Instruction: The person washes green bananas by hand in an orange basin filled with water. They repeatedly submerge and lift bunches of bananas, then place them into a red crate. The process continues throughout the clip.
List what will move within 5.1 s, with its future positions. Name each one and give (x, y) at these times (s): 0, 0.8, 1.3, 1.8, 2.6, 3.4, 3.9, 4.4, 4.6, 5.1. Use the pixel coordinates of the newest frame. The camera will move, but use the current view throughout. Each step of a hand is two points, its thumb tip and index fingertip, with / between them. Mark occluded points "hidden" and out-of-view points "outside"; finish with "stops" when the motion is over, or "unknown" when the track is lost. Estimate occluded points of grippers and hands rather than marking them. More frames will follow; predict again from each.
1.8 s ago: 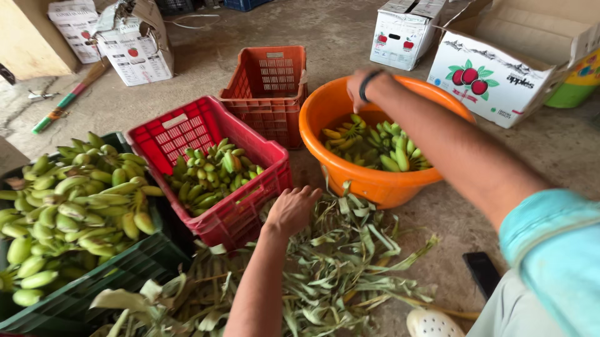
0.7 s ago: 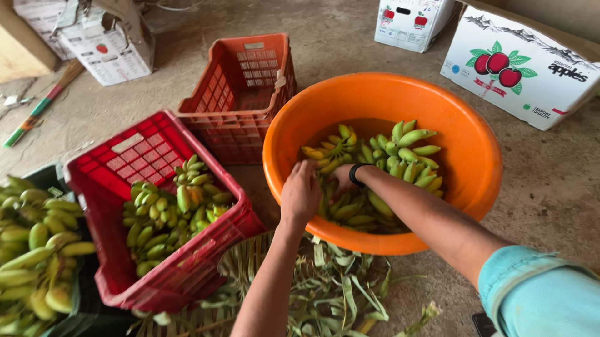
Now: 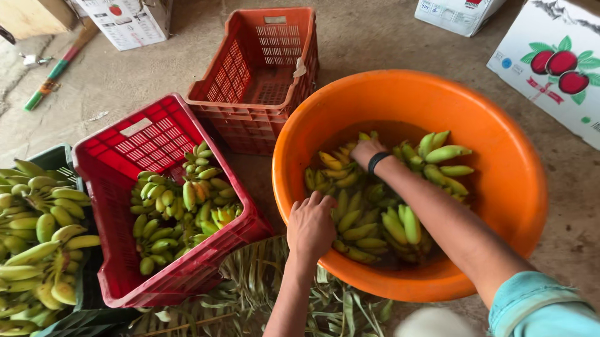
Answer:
yellow-green banana bunch: (341, 163) (345, 162) (379, 164) (351, 158) (368, 146) (356, 159) (374, 155) (357, 150) (337, 150) (305, 144)
left hand: (327, 216)/(334, 204) (329, 223)/(334, 203) (336, 170)/(334, 162) (314, 182)/(325, 169) (317, 185)/(327, 174) (317, 187)/(324, 168) (363, 194)/(377, 146) (365, 194)/(370, 150) (361, 199)/(357, 153) (314, 137)/(292, 148)
right hand: (364, 158)/(360, 154) (364, 163)/(356, 159) (383, 171)/(382, 164) (351, 156)/(358, 154) (364, 153)/(377, 157) (360, 173)/(359, 166) (384, 164)/(386, 151) (385, 169)/(379, 150) (417, 118)/(415, 115) (432, 208)/(431, 186)

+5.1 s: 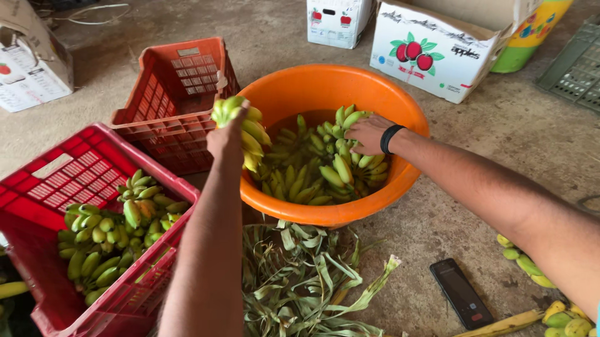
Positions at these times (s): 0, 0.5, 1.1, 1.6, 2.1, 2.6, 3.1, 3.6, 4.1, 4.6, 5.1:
yellow-green banana bunch: (240, 129) (138, 117) (88, 233) (120, 223) (116, 244) stops
green banana bunch with orange tinge: (368, 161) (368, 161) (363, 170) (353, 136) (303, 129) (293, 147) (284, 145) (284, 148) (285, 148) (291, 149) (297, 137)
left hand: (245, 108)/(229, 130) (118, 92)/(135, 98) (55, 213)/(70, 225) (76, 213)/(92, 223) (181, 122)/(175, 114) (286, 154)/(278, 142) (293, 169)/(290, 145) (292, 169)/(289, 151) (288, 165)/(286, 158) (275, 141)/(274, 137) (282, 145)/(272, 109)
right hand: (352, 153)/(347, 138) (365, 168)/(341, 148) (371, 174)/(360, 165) (356, 125)/(356, 115) (302, 117)/(305, 111) (302, 136)/(308, 138) (294, 148)/(291, 140) (293, 159)/(286, 147) (294, 149)/(294, 138) (292, 144)/(297, 142) (297, 134)/(297, 124)

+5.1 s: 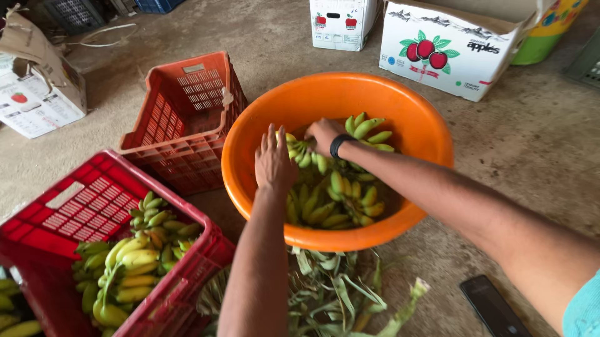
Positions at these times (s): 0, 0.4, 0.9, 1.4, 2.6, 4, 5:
green banana bunch with orange tinge: (307, 153) (323, 176) (326, 169) (322, 168) (325, 171) (126, 260) (164, 230)
left hand: (292, 163)/(279, 127) (313, 188)/(305, 162) (309, 192)/(302, 158) (321, 183)/(307, 148) (311, 179)/(308, 162) (109, 250)/(103, 265) (253, 140)/(256, 127)
right hand: (307, 150)/(306, 139) (319, 172)/(313, 157) (329, 154)/(326, 145) (318, 159)/(322, 147) (326, 167)/(328, 160) (240, 206)/(227, 191) (365, 201)/(338, 200)

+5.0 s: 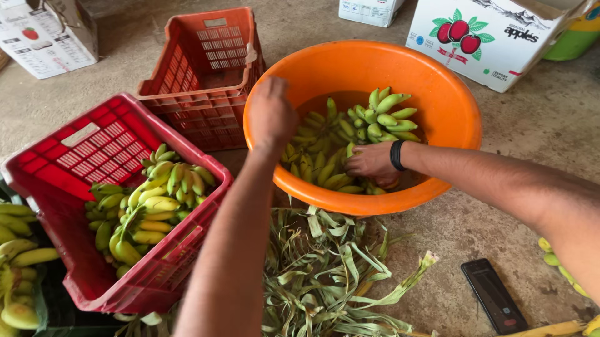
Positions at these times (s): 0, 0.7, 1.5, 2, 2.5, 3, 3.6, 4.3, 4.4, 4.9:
small green banana bunch: (367, 170) (335, 121) (332, 140) (334, 152) (336, 143) (346, 151) (333, 130) (212, 106) (172, 122) (90, 220)
left hand: (282, 100)/(287, 86) (305, 112)/(304, 103) (326, 153)/(324, 149) (316, 135)/(312, 129) (307, 151)/(306, 135) (336, 151)/(337, 123) (322, 142)/(321, 110) (198, 116)/(179, 103) (166, 137)/(144, 136) (87, 160)/(77, 188)
right hand: (380, 175)/(354, 172) (337, 115)/(342, 107) (325, 146)/(325, 145) (331, 143)/(337, 141) (341, 137)/(352, 135) (344, 138)/(359, 140) (334, 123)/(333, 118) (333, 165)/(333, 160) (341, 192)/(320, 179) (332, 198)/(313, 191)

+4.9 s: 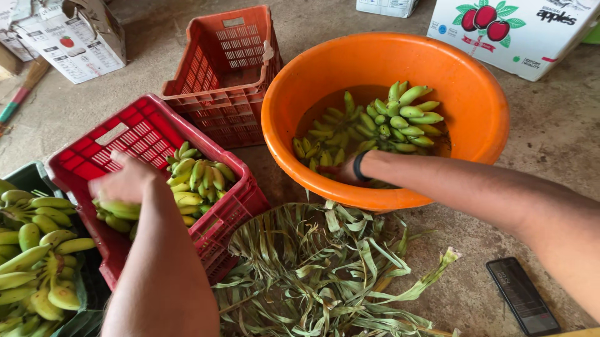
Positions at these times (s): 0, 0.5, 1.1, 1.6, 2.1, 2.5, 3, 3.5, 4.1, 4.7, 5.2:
green banana bunch: (352, 170) (372, 160) (358, 169) (361, 161) (358, 158) (362, 170) (365, 152) (360, 124) (284, 82) (120, 181) (135, 214)
green banana bunch: (326, 159) (326, 159) (326, 159) (326, 159) (326, 159) (326, 159) (326, 159) (326, 159) (326, 159) (342, 168) (341, 168)
left hand: (116, 154)/(108, 179) (268, 109)/(264, 93) (326, 141)/(332, 130) (324, 142)/(327, 131) (324, 141)/(325, 122) (326, 141)/(325, 126) (331, 149)/(330, 137) (370, 142)/(342, 126) (297, 92)/(279, 90) (117, 169)/(110, 190) (249, 115)/(228, 103)
right hand: (347, 191)/(329, 184) (376, 154)/(364, 150) (358, 176)/(344, 138) (360, 158)/(344, 140) (341, 137)/(340, 133) (350, 178)/(346, 162) (362, 156)/(358, 135) (349, 121)/(355, 110) (318, 77)/(320, 75) (337, 191)/(307, 175) (335, 167)/(321, 161)

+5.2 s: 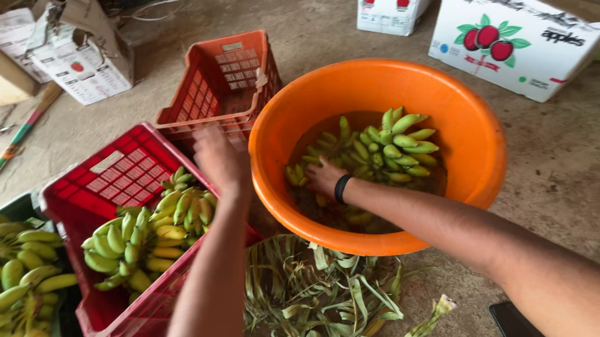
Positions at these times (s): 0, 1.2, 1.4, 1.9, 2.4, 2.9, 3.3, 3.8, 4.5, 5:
green banana bunch: (333, 195) (346, 196) (345, 197) (348, 203) (353, 146) (346, 155) (337, 159) (310, 165) (225, 131) (136, 219)
left hand: (234, 144)/(212, 131) (326, 192)/(325, 185) (322, 165)/(321, 159) (310, 144)/(305, 133) (329, 148)/(323, 128) (350, 153)/(334, 133) (344, 141)/(328, 130) (305, 155)/(296, 162) (214, 131)/(226, 144) (146, 195)/(152, 217)
right hand: (327, 193)/(313, 186) (342, 199)/(342, 186) (342, 197)/(344, 187) (356, 197)/(359, 191) (358, 133)/(363, 130) (348, 140)/(356, 135) (341, 131)/(330, 117) (400, 173)/(409, 163) (392, 193)/(394, 178) (413, 163)/(418, 157)

